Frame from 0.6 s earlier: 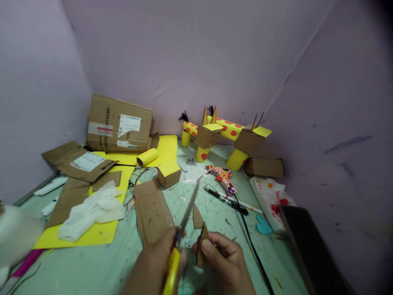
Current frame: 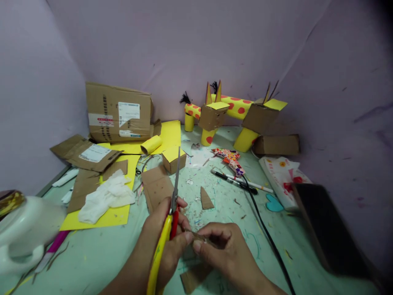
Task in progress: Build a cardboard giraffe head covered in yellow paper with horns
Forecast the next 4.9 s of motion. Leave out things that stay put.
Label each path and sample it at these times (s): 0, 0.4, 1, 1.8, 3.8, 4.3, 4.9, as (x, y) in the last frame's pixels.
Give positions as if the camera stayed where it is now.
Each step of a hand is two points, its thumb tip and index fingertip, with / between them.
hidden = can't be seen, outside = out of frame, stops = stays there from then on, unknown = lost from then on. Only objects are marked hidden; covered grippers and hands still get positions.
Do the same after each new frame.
small cardboard triangle: (200, 238) (204, 230) (212, 221) (199, 228) (198, 235) stops
left hand: (191, 231)/(182, 207) (193, 229)/(181, 209) (182, 224)/(177, 207) (200, 234)/(189, 224) (199, 233)/(192, 237) unknown
right hand: (191, 244)/(195, 249) (196, 233)/(196, 234) (215, 212)/(214, 221) (197, 245)/(194, 223) (198, 238)/(195, 233) (198, 241)/(197, 234) (196, 246)/(193, 227)

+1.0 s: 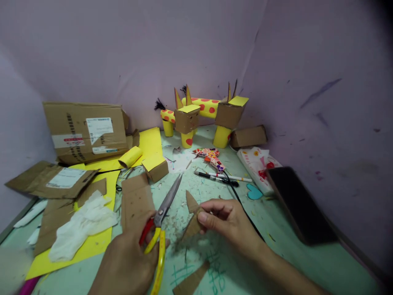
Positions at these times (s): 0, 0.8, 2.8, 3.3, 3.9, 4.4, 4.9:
small cardboard triangle: (192, 227) (183, 236) (181, 245) (181, 244) (181, 245) (181, 246) (193, 222)
left hand: (167, 236)/(161, 219) (184, 243)/(174, 234) (182, 243)/(177, 248) unknown
right hand: (193, 217)/(195, 226) (179, 256)/(177, 233) (180, 248)/(179, 243) (181, 252)/(180, 244) (178, 258)/(176, 237) (175, 259)/(177, 256) (191, 215)/(194, 221)

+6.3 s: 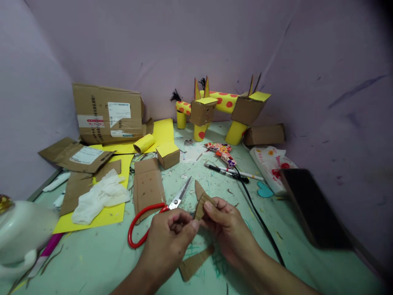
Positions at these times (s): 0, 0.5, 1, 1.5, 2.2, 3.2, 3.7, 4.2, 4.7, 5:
small cardboard triangle: (202, 207) (196, 215) (196, 221) (194, 221) (198, 210) (193, 242) (195, 211) (195, 217) (201, 205) (204, 201)
left hand: (199, 220)/(196, 231) (193, 221)/(189, 234) (188, 228)/(182, 244) (193, 228)/(188, 231) (181, 219)/(180, 203) (187, 234)/(186, 234) (196, 222)/(190, 235) (192, 226)/(186, 241) (172, 226)/(173, 219) (148, 246)/(163, 209)
right hand: (203, 202)/(206, 208) (199, 210)/(197, 214) (198, 225)/(198, 220) (197, 223)/(200, 220) (202, 209)/(202, 206) (191, 245)/(194, 234) (195, 215)/(197, 210) (196, 212)/(198, 215) (203, 201)/(208, 204) (207, 196)/(212, 200)

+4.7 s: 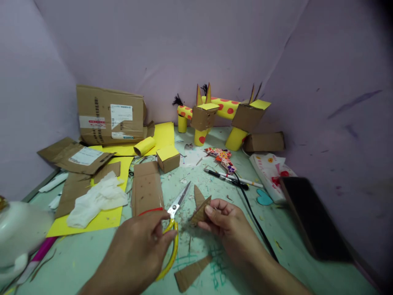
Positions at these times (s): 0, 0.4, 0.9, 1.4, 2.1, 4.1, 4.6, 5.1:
scissors with red and yellow handles: (171, 215) (169, 215) (153, 220) (167, 224) (183, 230) (136, 205) (155, 216) (158, 216)
small cardboard triangle: (200, 212) (203, 208) (201, 213) (205, 210) (206, 215) (199, 214) (187, 228) (183, 236)
left hand: (170, 233)/(171, 225) (144, 254)/(161, 214) (162, 221)/(166, 208) unknown
right hand: (202, 208)/(207, 211) (206, 203)/(211, 207) (204, 208)/(209, 209) (209, 205)/(212, 208) (199, 216)/(198, 216) (201, 205)/(199, 205) (191, 223)/(185, 219) (185, 231)/(179, 230)

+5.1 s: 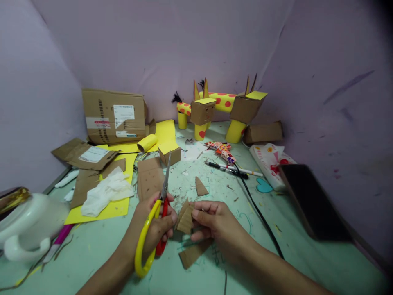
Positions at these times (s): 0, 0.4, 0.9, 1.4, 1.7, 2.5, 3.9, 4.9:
scissors with red and yellow handles: (161, 202) (163, 203) (163, 205) (166, 206) (166, 207) (173, 222) (127, 185) (104, 191)
small cardboard triangle: (185, 219) (185, 225) (185, 217) (187, 215) (186, 217) (193, 228) (221, 192) (234, 202)
left hand: (180, 212)/(173, 203) (183, 213)/(175, 203) (184, 213)/(174, 203) (185, 214)/(177, 203) (183, 212)/(178, 203) (188, 226)/(185, 215) (133, 188)/(128, 185) (115, 184)/(107, 194)
right hand: (186, 213)/(182, 214) (183, 217)/(187, 213) (186, 216)/(187, 207) (185, 216)/(186, 207) (184, 219)/(187, 208) (187, 217)/(193, 220) (223, 192)/(215, 187) (213, 194)/(210, 190)

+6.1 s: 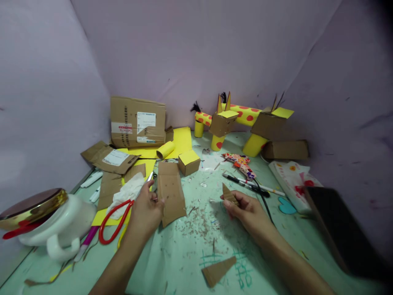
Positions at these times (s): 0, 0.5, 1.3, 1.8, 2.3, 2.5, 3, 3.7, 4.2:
small cardboard triangle: (228, 195) (226, 198) (233, 212) (239, 210) (224, 203) (219, 211) (212, 224) (227, 204) (216, 215)
cardboard rectangle with blue printed back: (171, 193) (167, 190) (192, 205) (198, 212) (178, 232) (179, 235) (185, 235) (198, 186) (186, 203)
left hand: (166, 196)/(157, 181) (163, 194)/(161, 190) (171, 205)/(178, 206) (179, 216)/(186, 209) (181, 205)/(184, 216) (183, 211)/(184, 221) (190, 211)/(196, 216) (220, 237)/(220, 233) (216, 219)/(210, 236)
right hand: (222, 202)/(222, 202) (221, 203)/(221, 210) (221, 214)/(234, 213) (222, 216)/(227, 213) (223, 205)/(225, 213) (220, 213)/(220, 222) (212, 230)/(222, 231) (226, 207)/(229, 213) (217, 216)/(219, 224)

